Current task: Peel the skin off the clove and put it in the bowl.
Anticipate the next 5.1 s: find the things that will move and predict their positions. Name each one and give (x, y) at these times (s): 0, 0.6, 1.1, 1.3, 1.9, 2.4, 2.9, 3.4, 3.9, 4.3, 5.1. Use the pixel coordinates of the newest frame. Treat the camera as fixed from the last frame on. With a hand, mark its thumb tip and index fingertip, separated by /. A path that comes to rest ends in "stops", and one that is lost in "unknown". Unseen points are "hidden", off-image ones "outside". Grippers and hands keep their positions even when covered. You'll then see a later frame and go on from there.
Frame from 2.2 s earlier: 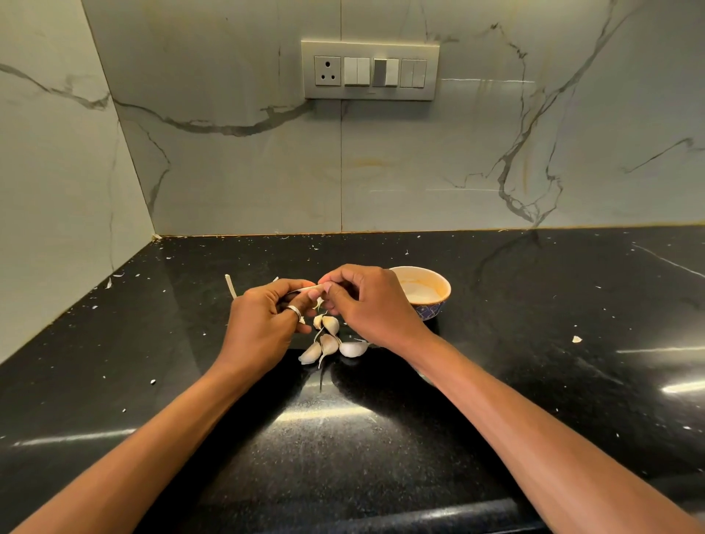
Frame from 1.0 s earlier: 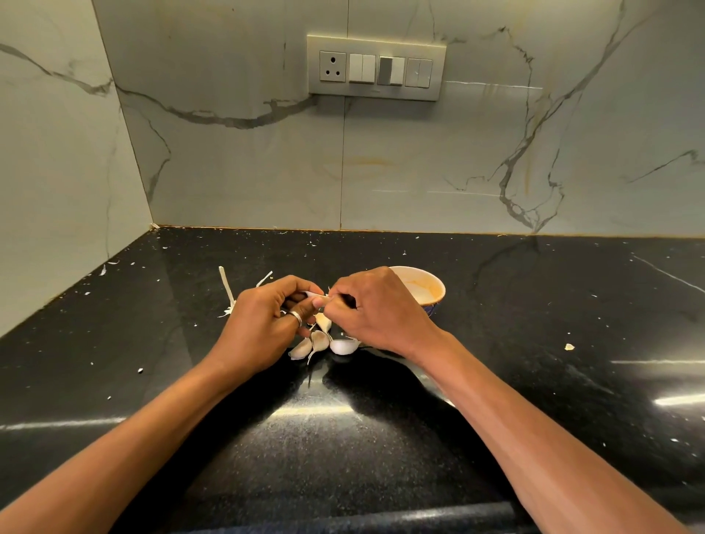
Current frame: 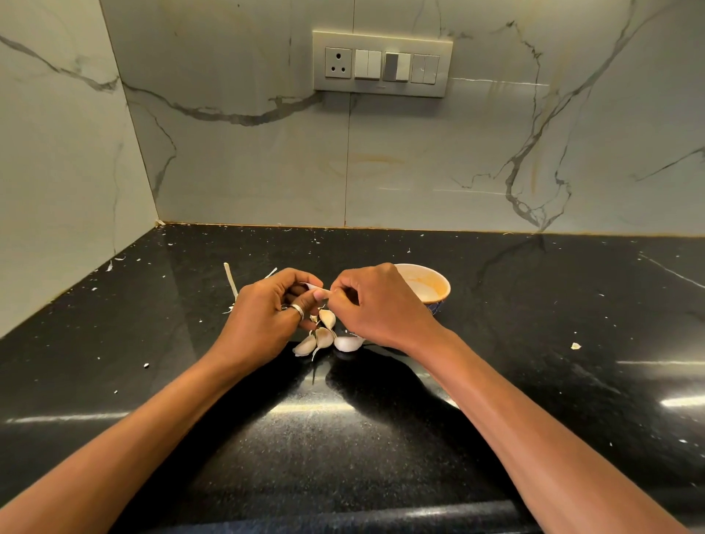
garlic clove: (324, 293) (324, 298) (323, 300) (322, 299) (323, 294) (322, 282) (320, 291) (320, 290) (315, 283) (321, 277) (300, 266)
left hand: (320, 295)/(321, 288) (316, 303)/(327, 290) (316, 306)/(333, 293) (317, 305)/(332, 291) (320, 299)/(326, 285) (316, 290)/(320, 274) (318, 297)/(320, 286) (318, 296)/(318, 288) (318, 296)/(318, 283) (323, 296)/(322, 274) (311, 284)/(305, 256)
right hand: (327, 287)/(331, 308) (326, 296)/(339, 311) (326, 295)/(339, 315) (331, 292)/(339, 315) (337, 291)/(331, 305) (332, 280)/(325, 292) (331, 286)/(324, 297) (323, 288)/(323, 299) (331, 279)/(322, 285) (331, 270)/(325, 277) (336, 271)/(329, 277)

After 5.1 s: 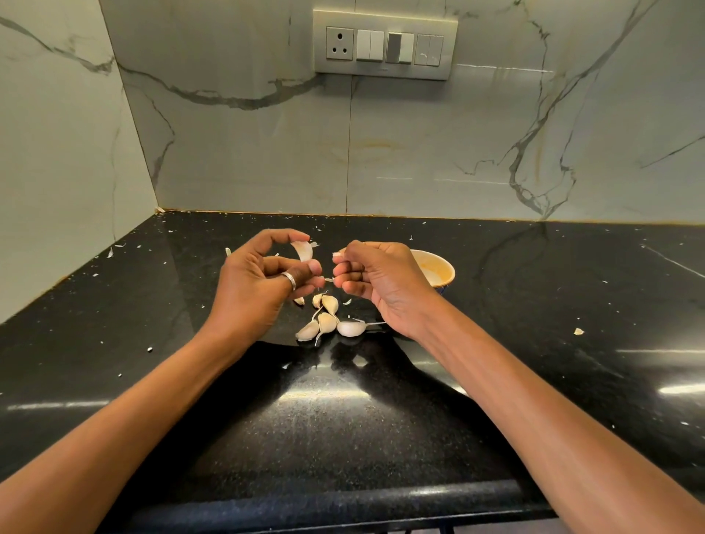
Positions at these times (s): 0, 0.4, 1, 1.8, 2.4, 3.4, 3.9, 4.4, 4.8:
garlic clove: (303, 251) (313, 254) (321, 258) (318, 261) (318, 263) (322, 268) (323, 264) (322, 266) (295, 252)
left hand: (314, 269)/(308, 240) (311, 271)/(317, 239) (318, 270)/(323, 255) (314, 274)/(322, 254) (315, 274)/(323, 256) (317, 279)/(327, 261) (323, 272)/(327, 255) (311, 263)/(321, 257) (284, 243)/(294, 236)
right hand: (339, 256)/(332, 262) (328, 265)/(331, 272) (324, 260)/(317, 249) (332, 264)/(323, 266) (331, 269)/(323, 272) (334, 272)/(327, 276) (327, 269)/(321, 274) (328, 268)/(323, 273) (330, 264)/(325, 272)

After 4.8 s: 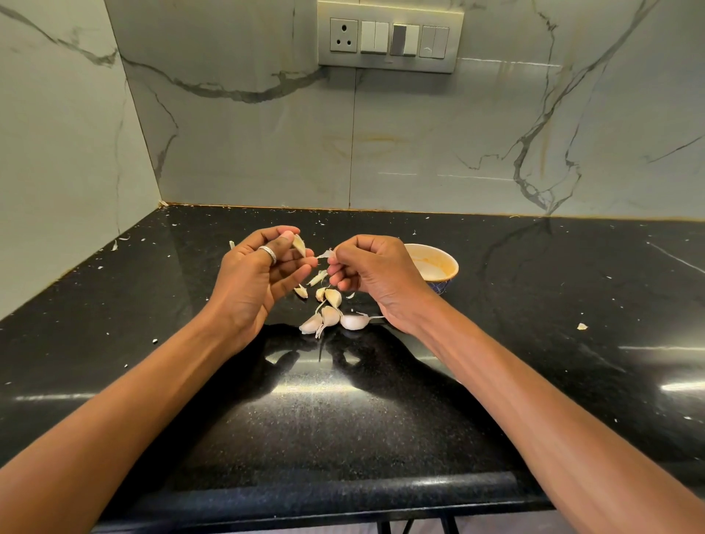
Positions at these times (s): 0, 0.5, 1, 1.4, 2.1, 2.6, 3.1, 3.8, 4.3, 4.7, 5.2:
garlic clove: (298, 246) (304, 249) (319, 262) (324, 262) (320, 265) (323, 261) (325, 256) (330, 251) (323, 258) stops
left hand: (288, 236)/(297, 229) (296, 237)/(306, 233) (319, 265)/(331, 251) (320, 269)/(321, 273) (311, 268)/(316, 274) (308, 267)/(318, 274) (304, 261)/(314, 271) (317, 266)/(321, 262) (323, 263)/(324, 252) stops
right hand: (333, 258)/(328, 265) (337, 266)/(333, 261) (323, 262)/(322, 254) (326, 262)/(327, 251) (321, 272)/(321, 263) (329, 270)/(322, 260) (328, 262)/(322, 252) (336, 256)/(328, 242) (327, 258)/(321, 248) (329, 262)/(320, 257) (334, 262)/(325, 260)

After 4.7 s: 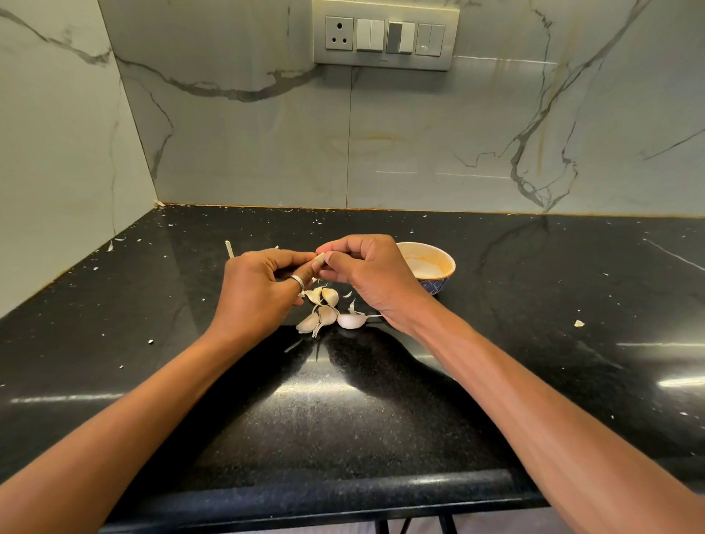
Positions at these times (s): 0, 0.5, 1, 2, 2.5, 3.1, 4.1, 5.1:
garlic clove: (323, 259) (323, 261) (319, 264) (317, 260) (286, 238) (311, 253) (304, 248) (316, 260)
left hand: (315, 263)/(319, 250) (318, 267)/(320, 253) (320, 270)/(316, 255) (318, 269)/(314, 254) (288, 237)/(276, 227) (314, 258)/(309, 241) (308, 251)/(302, 240) (316, 263)/(317, 255)
right hand: (326, 261)/(316, 256) (331, 260)/(322, 259) (329, 262)/(321, 265) (330, 263)/(323, 271) (328, 268)/(324, 276) (333, 249)/(320, 234) (334, 262)/(325, 266) (314, 264)/(321, 255)

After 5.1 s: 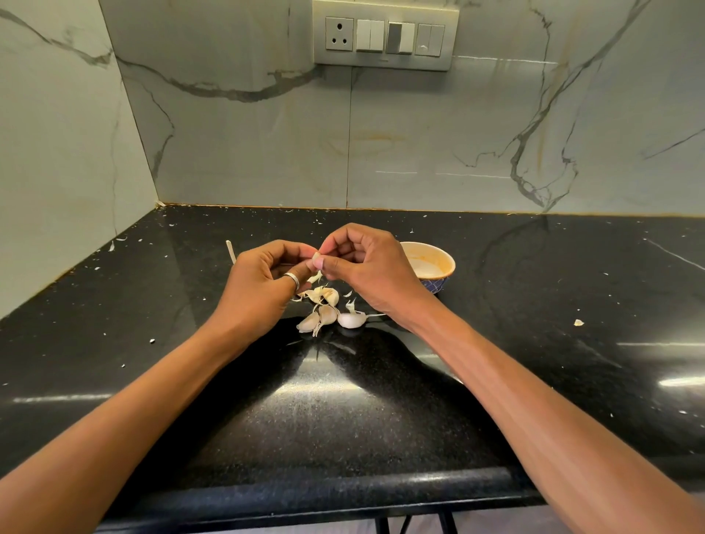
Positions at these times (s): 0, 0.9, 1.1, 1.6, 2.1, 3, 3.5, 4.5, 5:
garlic clove: (316, 260) (315, 266) (315, 267) (311, 270) (309, 269) (310, 270) (314, 280) (318, 266) (320, 259)
left hand: (317, 263)/(317, 254) (310, 263)/(317, 257) (308, 264)/(317, 259) (305, 269)/(319, 270) (305, 270)/(316, 267) (307, 268)/(314, 265) (319, 267)/(328, 265) (320, 280)/(319, 252) (304, 274)/(312, 272)
right hand: (314, 263)/(322, 255) (320, 268)/(325, 258) (317, 269)/(325, 259) (312, 271)/(320, 268) (311, 269)/(322, 268) (311, 272)/(318, 269) (325, 263)/(324, 266) (319, 265)/(318, 267) (323, 264)/(320, 251)

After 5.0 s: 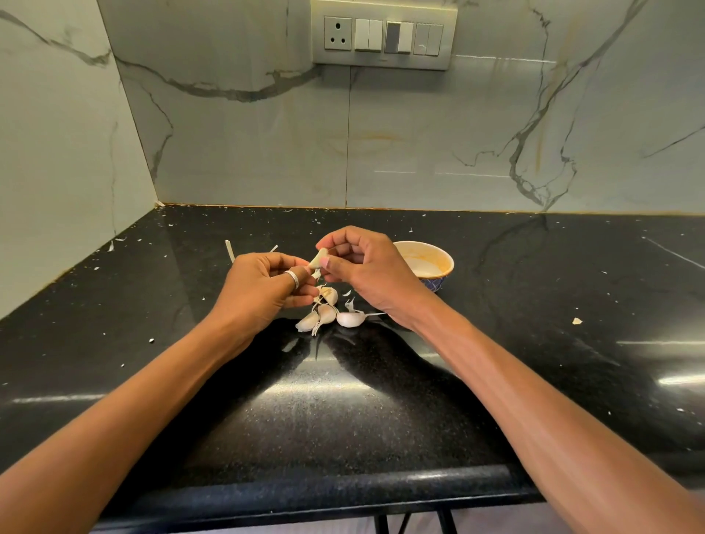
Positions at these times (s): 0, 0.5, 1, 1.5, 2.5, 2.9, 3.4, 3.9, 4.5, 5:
left hand: (303, 273)/(310, 272) (300, 270)/(307, 268) (303, 275)/(312, 273) (299, 265)/(305, 266) (322, 271)/(323, 246) (323, 271)/(319, 257) (311, 265)/(315, 260) (309, 259)/(310, 261) (305, 262)/(308, 269) (299, 256)/(301, 269)
right hand: (322, 263)/(319, 251) (317, 271)/(316, 260) (312, 282)/(306, 259) (325, 261)/(326, 246) (319, 265)/(316, 244) (318, 265)/(317, 250) (313, 266)/(316, 255) (329, 253)/(329, 244) (316, 268)/(321, 258) (325, 256)/(325, 250)

